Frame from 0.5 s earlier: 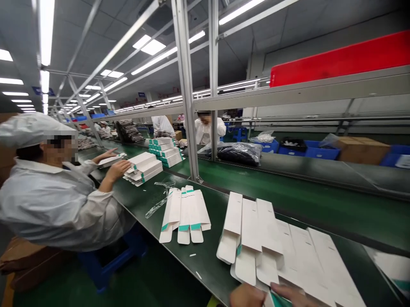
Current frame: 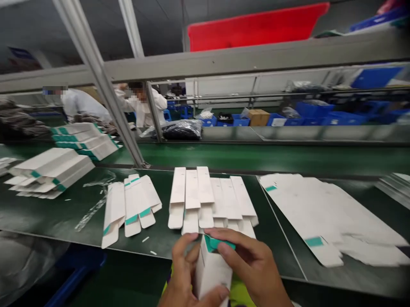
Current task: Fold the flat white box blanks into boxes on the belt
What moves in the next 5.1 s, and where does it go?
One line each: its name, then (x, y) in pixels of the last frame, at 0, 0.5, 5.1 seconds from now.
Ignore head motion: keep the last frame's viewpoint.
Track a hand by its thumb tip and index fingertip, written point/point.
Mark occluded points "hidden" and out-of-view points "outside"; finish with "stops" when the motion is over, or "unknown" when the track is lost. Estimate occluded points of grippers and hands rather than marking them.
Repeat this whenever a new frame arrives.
left hand: (219, 281)/(194, 235) (211, 262)/(195, 243) (177, 241)/(171, 209)
right hand: (217, 245)/(209, 239) (212, 265)/(207, 234) unknown

